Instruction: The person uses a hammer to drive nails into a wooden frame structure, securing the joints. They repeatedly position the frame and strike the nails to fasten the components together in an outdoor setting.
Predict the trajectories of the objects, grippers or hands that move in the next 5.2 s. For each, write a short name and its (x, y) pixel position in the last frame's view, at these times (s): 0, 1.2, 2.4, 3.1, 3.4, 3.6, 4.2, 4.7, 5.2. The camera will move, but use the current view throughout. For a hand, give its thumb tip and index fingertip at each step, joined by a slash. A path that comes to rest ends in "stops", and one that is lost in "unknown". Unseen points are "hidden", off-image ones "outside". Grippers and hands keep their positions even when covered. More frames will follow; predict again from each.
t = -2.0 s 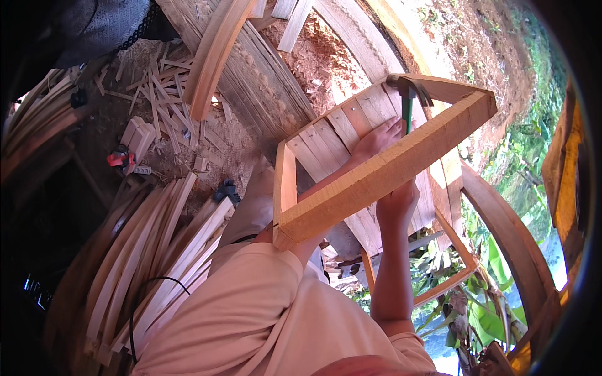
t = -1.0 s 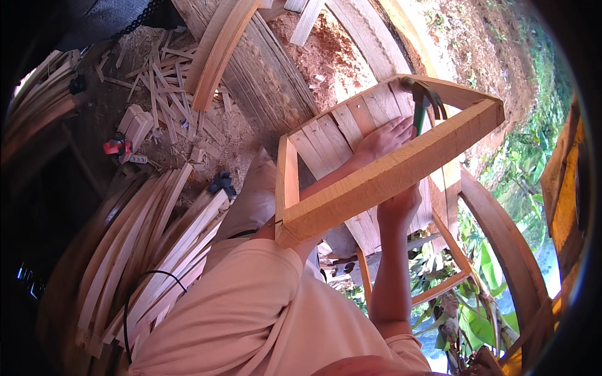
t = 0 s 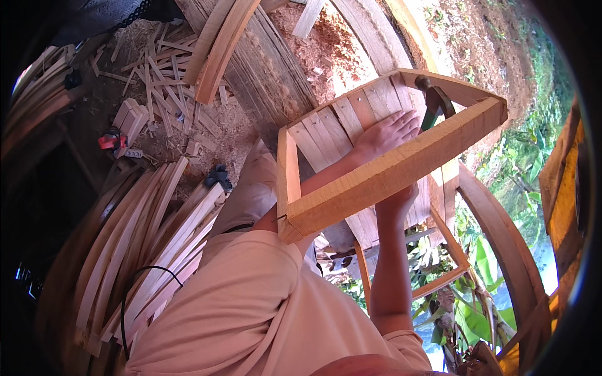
claw hammer with green and black handle: (430, 118) (381, 230) (334, 272) (381, 207) (388, 159) (373, 167) (360, 184) (359, 181) (360, 177)
small metal nail: hidden hidden hidden (448, 141) (307, 5) (361, 58) (387, 72) (381, 79) (384, 78)
left hand: (401, 145)/(415, 128) (400, 140)/(410, 126) (363, 175)/(365, 172) (401, 163)/(433, 152) (301, 9)/(303, 8) (361, 63)/(357, 60) (390, 79)/(389, 74) (384, 86)/(384, 80) (385, 84)/(385, 79)
right hand: (386, 167)/(391, 164) (358, 258)/(351, 264) (316, 290)/(314, 291) (364, 227)/(361, 229) (371, 189)/(374, 192) (361, 196)/(364, 198) (347, 198)/(351, 202) stops

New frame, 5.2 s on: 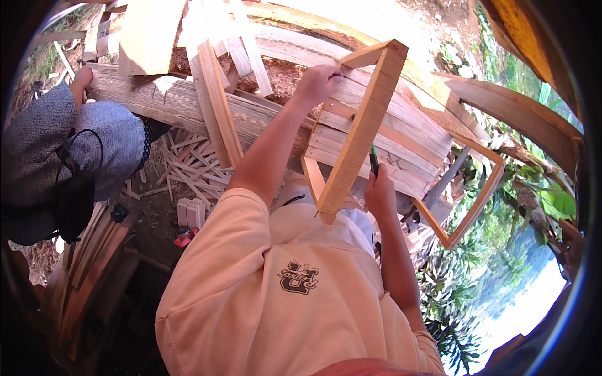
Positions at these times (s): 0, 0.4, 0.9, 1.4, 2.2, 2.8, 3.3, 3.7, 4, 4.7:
claw hammer with green and black handle: (373, 152) (373, 153) (372, 153) (380, 155) (368, 130) (372, 132) (375, 124) (376, 129) (369, 119) (401, 141)
small metal nail: (338, 74) (338, 75) (338, 81) (340, 85) (343, 92) (344, 91) (343, 89) (342, 90) hidden hidden
left hand: (341, 78)/(339, 74) (341, 78)/(339, 74) (341, 83)/(340, 80) (339, 89)/(339, 87) (339, 90)/(339, 89) (340, 89)/(339, 89) (339, 89)/(339, 87) (338, 90)/(339, 87) (337, 90)/(338, 87) (321, 87)/(316, 72)

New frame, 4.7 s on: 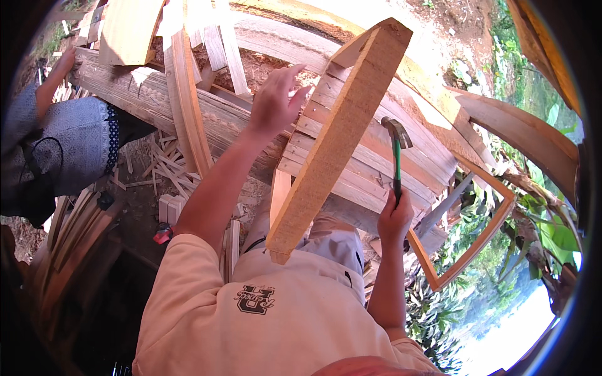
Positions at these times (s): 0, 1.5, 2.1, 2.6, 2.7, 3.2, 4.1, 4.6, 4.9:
claw hammer with green and black handle: (397, 162) (397, 112) (415, 123) (403, 117) (417, 123) (418, 112) (414, 105) (409, 100) (413, 100)
left hand: (305, 86)/(300, 68) (396, 121)/(393, 101) (397, 126)/(397, 101) (395, 124)/(395, 100) (394, 125)/(396, 101) stops
right hand: (392, 192)/(393, 190) (404, 143)/(407, 129) (397, 146)/(401, 128) (394, 142)/(397, 123) (394, 142)/(397, 123) (397, 141)/(401, 122) (427, 123)/(423, 106) (421, 121)/(417, 103) (423, 118)/(419, 100)

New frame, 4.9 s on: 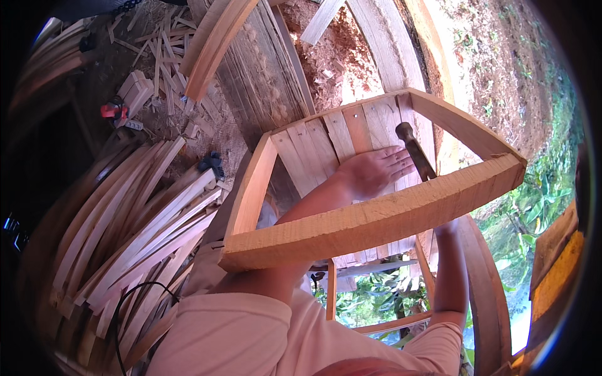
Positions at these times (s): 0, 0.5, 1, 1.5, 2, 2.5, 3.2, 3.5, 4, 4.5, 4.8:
claw hammer with green and black handle: (427, 174) (424, 173) (428, 165) (425, 160) (426, 159) (423, 155) (424, 156) (424, 150) (423, 143) (426, 145) (427, 161)
right hand: (422, 194)/(431, 178) (425, 195)/(430, 182) (425, 198)/(434, 185) (430, 187)/(433, 175) (438, 188)/(436, 177) (427, 190)/(432, 181) (430, 179)/(434, 169) (429, 183)/(432, 175) (431, 174)/(433, 171) (433, 175)/(435, 171) (428, 173)/(431, 171)

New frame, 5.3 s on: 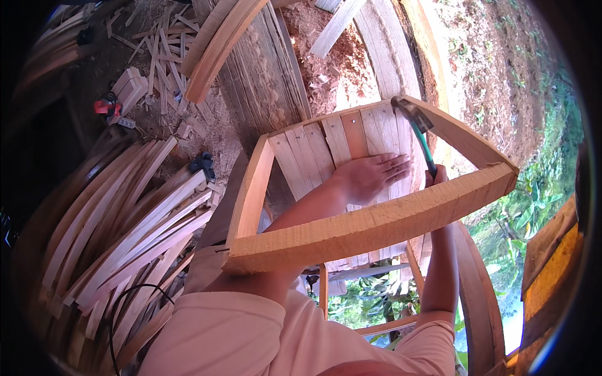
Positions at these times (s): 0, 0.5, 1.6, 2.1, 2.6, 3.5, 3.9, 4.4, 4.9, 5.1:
claw hammer with green and black handle: (423, 144) (418, 150) (425, 156) (386, 162) (393, 267) (288, 337) (296, 330) (365, 225) (374, 169) (391, 149)
small metal nail: hidden hidden hidden hidden hidden hidden (382, 170) (424, 330) (354, 66) (385, 96)
left hand: (386, 186)/(407, 168) (386, 181)/(407, 167) (391, 180)/(408, 167) (395, 182)/(411, 170) (388, 178)/(408, 164) (364, 174)/(366, 170) (364, 189)/(370, 187) (403, 338)/(427, 324) (353, 69)/(350, 66) (382, 93)/(380, 88)
right hand: (422, 171)/(424, 167) (422, 176)/(426, 177) (399, 192)/(410, 181) (386, 196)/(395, 183) (365, 294)/(361, 296) (261, 344)/(256, 342) (272, 339)/(267, 336) (344, 242)/(336, 241) (358, 176)/(356, 180) (346, 176)/(349, 177)

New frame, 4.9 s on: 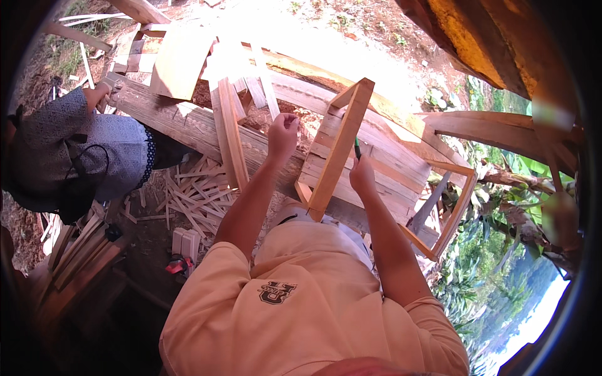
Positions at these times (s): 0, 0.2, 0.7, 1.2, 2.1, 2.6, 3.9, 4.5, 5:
claw hammer with green and black handle: (357, 147) (355, 129) (353, 134) (354, 135) (354, 134) (356, 136) (361, 141) (361, 145) (358, 149)
small metal nail: (294, 118) (320, 113) (329, 106) (328, 106) (334, 110) stops
left hand: (295, 119)/(293, 119) (317, 114)/(315, 113) (330, 107)/(329, 105) (329, 107)/(328, 104) (334, 111)/(333, 108) (334, 113)/(335, 110) (332, 115)/(330, 113) stops
right hand: (354, 158)/(357, 161) (351, 165)/(353, 165) (341, 170)/(349, 165) (341, 173)/(350, 164) (343, 170)/(350, 162) (354, 168)/(355, 163) (363, 169)/(363, 163) stops

